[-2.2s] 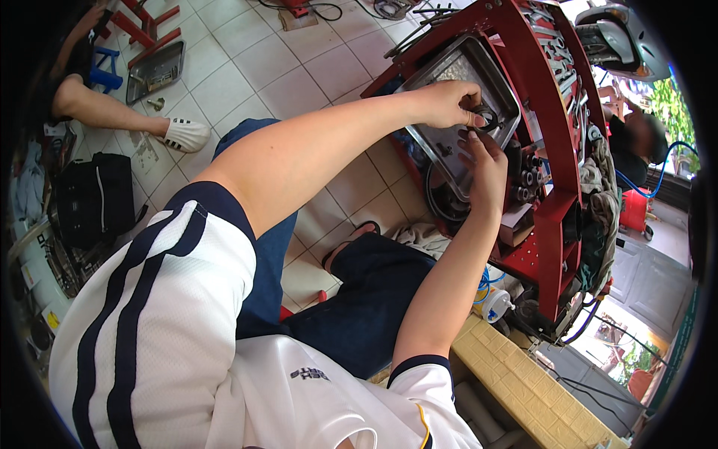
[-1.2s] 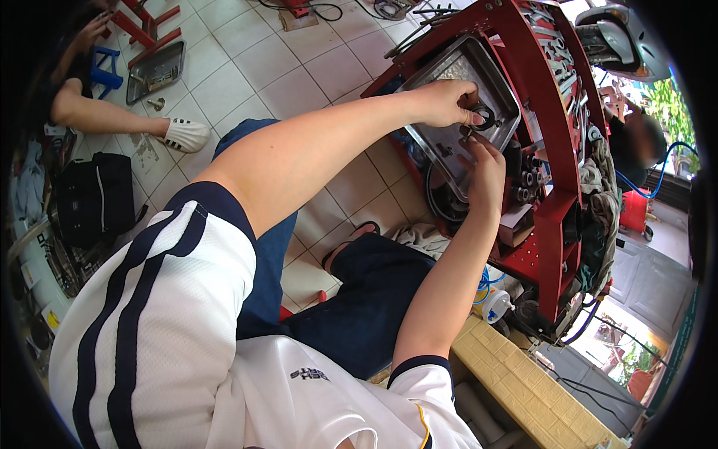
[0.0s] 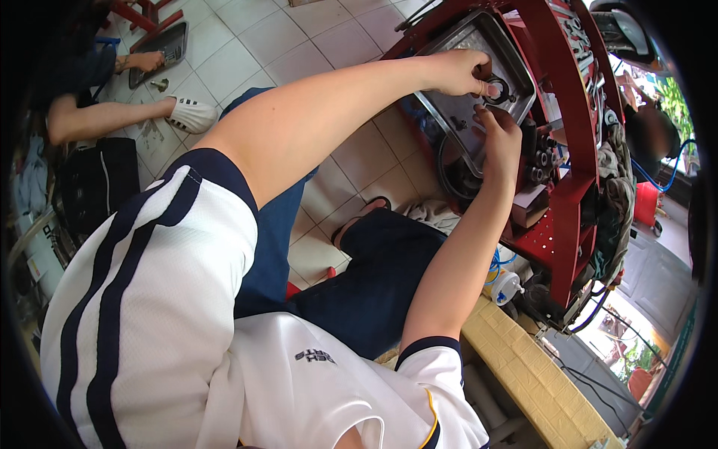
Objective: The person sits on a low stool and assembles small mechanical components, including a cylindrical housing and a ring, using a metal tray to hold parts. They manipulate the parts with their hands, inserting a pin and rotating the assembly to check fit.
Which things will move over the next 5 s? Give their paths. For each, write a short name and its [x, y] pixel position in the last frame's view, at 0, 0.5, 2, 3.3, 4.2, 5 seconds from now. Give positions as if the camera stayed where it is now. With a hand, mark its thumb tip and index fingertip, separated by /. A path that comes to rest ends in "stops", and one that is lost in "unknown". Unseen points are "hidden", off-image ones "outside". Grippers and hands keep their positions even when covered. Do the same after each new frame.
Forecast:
metal puller assembly with black ring: [491, 88] [493, 89] [488, 79] [485, 68] [490, 100] [470, 60]
left hand: [500, 100]/[484, 84] [499, 100]/[482, 83] [501, 83]/[482, 72] [501, 74]/[482, 68] [501, 115]/[483, 94] [466, 38]/[472, 41]
right hand: [481, 106]/[480, 107] [474, 104]/[480, 108] [485, 97]/[479, 97] [491, 101]/[492, 102] [485, 104]/[473, 88] [493, 110]/[486, 104]

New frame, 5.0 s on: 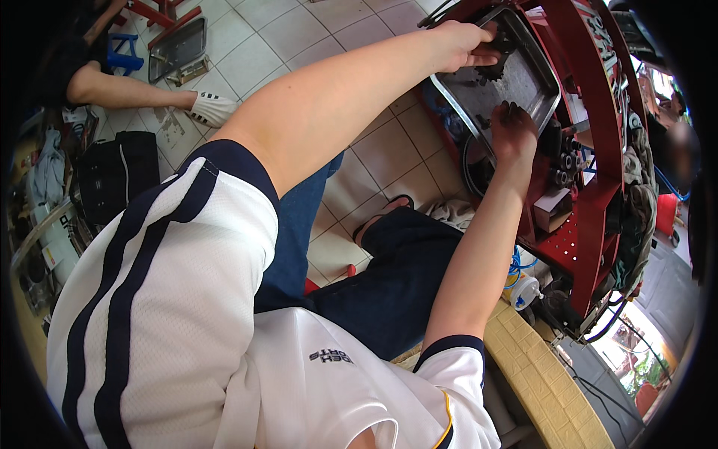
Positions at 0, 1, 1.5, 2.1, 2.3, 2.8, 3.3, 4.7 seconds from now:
metal puller assembly with black ring: [495, 54] [500, 81] [499, 90] [500, 69] [504, 63] [501, 69] [504, 76] [511, 73]
dark steel bolt: hidden hidden hidden hidden hidden [526, 97] [506, 111] [519, 106]
left hand: [490, 32]/[497, 35] [480, 44]/[490, 58] [495, 65]/[494, 74] [491, 49]/[481, 52] [490, 40]/[486, 46] [502, 51]/[488, 48] [521, 54]/[509, 36] [533, 95]/[496, 83]
right hand: [519, 107]/[511, 100] [538, 108]/[531, 113] [544, 110]/[533, 113] [498, 107]/[491, 102] [476, 106]/[480, 94] [526, 98]/[534, 96] [500, 107]/[505, 106] [527, 103]/[520, 104]

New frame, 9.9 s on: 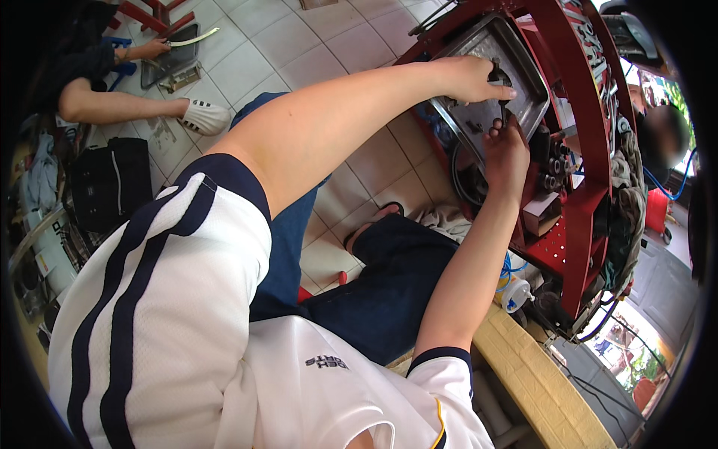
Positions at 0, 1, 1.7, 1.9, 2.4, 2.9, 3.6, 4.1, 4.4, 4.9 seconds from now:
metal puller assembly with black ring: [497, 80] [493, 74] [490, 72] [489, 71] [487, 68] [487, 86] [502, 96] [503, 95] [503, 103] [501, 97]
dark steel bolt: [504, 111] [501, 106] [499, 91] hidden hidden hidden hidden hidden hidden hidden
short steel bolt: [473, 127] [473, 127] [473, 127] [473, 127] [472, 124] [513, 113] [529, 111] [528, 120] [522, 122] [518, 120]
left hand: [514, 102]/[476, 89] [514, 94]/[475, 88] [511, 88]/[477, 82] [510, 82]/[480, 82] [507, 80]/[473, 81] [501, 109]/[480, 79] [508, 124]/[508, 97] [524, 133]/[505, 97] [513, 142]/[505, 106] [510, 139]/[501, 103]
right hand: [512, 118]/[508, 112] [514, 114]/[512, 108] [504, 113]/[513, 105] [497, 119]/[500, 109] [475, 123]/[478, 116] [521, 107]/[499, 113] [533, 110]/[513, 121] [536, 114]/[523, 107] [528, 117]/[521, 107] [524, 122]/[521, 107]

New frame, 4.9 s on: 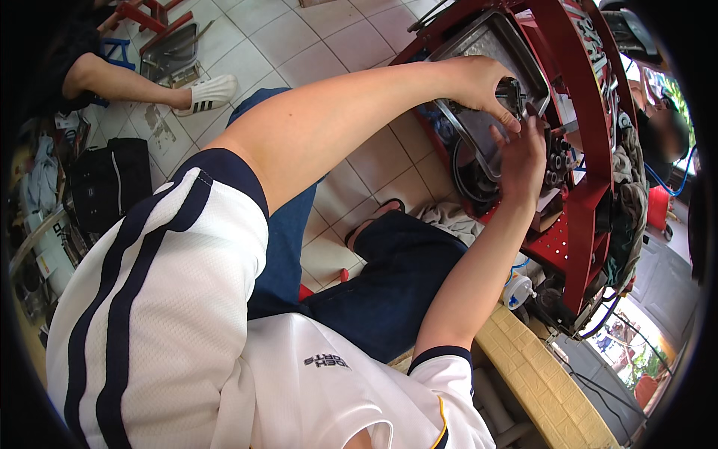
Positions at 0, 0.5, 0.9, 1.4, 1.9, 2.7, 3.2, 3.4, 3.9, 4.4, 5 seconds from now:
left hand: [514, 135]/[504, 99] [513, 135]/[503, 101] [513, 134]/[499, 100] [515, 134]/[499, 101] [514, 136]/[502, 103] [519, 130]/[506, 99] stops

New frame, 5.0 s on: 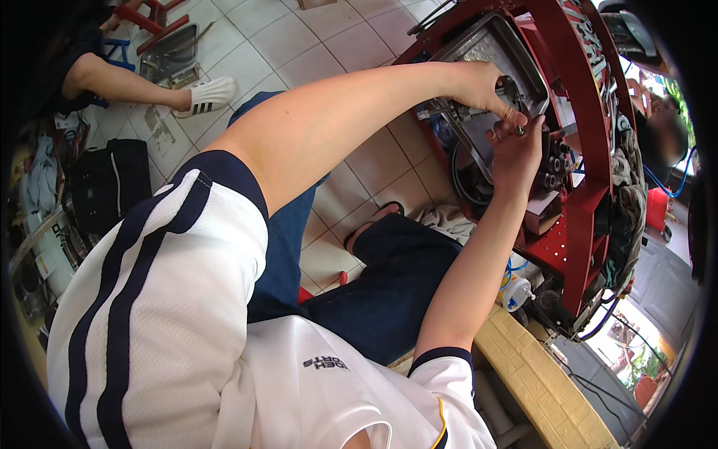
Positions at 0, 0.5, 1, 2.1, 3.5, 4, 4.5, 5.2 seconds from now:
metal puller assembly with black ring: [501, 93] [480, 102] [473, 104] [471, 100] [485, 89] [485, 86] [490, 86] [456, 158]
short steel bolt: [521, 129] [514, 106] [513, 107] hidden hidden hidden hidden hidden
left hand: [519, 127]/[497, 100] [529, 82]/[498, 109] [525, 97]/[484, 107] [510, 119]/[459, 95] [529, 55]/[516, 77] [534, 51]/[519, 74] [523, 26]/[524, 70] [493, 111]/[505, 137]
right hand: [521, 114]/[518, 102] [511, 112]/[532, 103] [510, 107]/[518, 99] [482, 116]/[497, 122] [457, 106]/[456, 103] [456, 105]/[455, 103] [454, 112]/[455, 125] [409, 179]/[417, 170]

